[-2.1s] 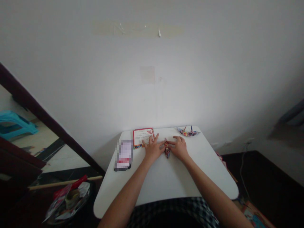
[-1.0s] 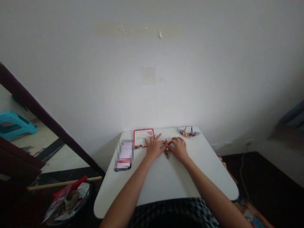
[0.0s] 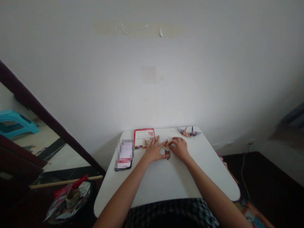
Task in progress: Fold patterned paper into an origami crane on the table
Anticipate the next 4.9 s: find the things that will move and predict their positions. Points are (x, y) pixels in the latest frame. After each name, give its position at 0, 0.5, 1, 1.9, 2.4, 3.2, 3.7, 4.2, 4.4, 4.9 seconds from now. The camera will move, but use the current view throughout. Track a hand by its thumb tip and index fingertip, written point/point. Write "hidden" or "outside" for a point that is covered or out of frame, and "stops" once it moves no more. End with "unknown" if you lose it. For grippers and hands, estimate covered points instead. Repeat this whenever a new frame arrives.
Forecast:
left hand: (170, 157)/(167, 141) (169, 159)/(166, 141) (166, 148)/(166, 144) (166, 148)/(166, 145) (167, 151)/(166, 144) (167, 160)/(165, 142) (162, 149)/(162, 141) stops
right hand: (170, 146)/(169, 144) (169, 146)/(168, 143) (168, 146)/(168, 143) (168, 158)/(168, 143) (171, 148)/(168, 143) (171, 148)/(169, 144) (172, 146)/(171, 146) (171, 146)/(169, 145) (170, 146)/(170, 145) (169, 148)/(168, 149)

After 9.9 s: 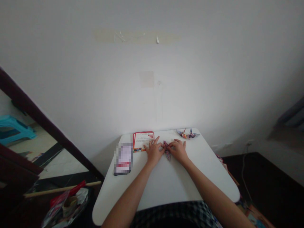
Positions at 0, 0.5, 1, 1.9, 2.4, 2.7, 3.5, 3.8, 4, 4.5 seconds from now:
folded patterned origami paper: (167, 150) (167, 150) (167, 150) (168, 151) (168, 151) (167, 150) (165, 150) (165, 150) (165, 148) (171, 145)
left hand: (165, 149)/(164, 149) (165, 149)/(164, 146) (165, 149)/(164, 147) (166, 149)/(165, 143) (166, 148)/(164, 142) (164, 148)/(162, 145) (163, 150)/(161, 148) (163, 150)/(161, 148) (163, 149)/(161, 145) (163, 149)/(162, 143)
right hand: (169, 147)/(168, 149) (169, 147)/(169, 149) (169, 147)/(169, 149) (168, 148)/(166, 144) (169, 148)/(167, 143) (169, 148)/(168, 145) (168, 149)/(168, 148) (168, 149)/(168, 148) (169, 147)/(169, 147) (172, 145)/(172, 146)

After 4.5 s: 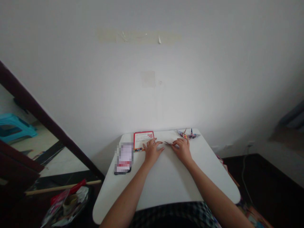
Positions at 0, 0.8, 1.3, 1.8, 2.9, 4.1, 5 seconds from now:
folded patterned origami paper: (171, 145) (168, 149) (167, 151) (167, 151) (167, 149) (166, 146) (166, 146)
left hand: (163, 149)/(162, 143) (163, 148)/(164, 146) stops
right hand: (173, 145)/(172, 146) (169, 149)/(166, 148) (168, 149)/(167, 147) (169, 149)/(168, 148) (170, 150)/(167, 150) (170, 149)/(168, 149) (169, 148)/(168, 149)

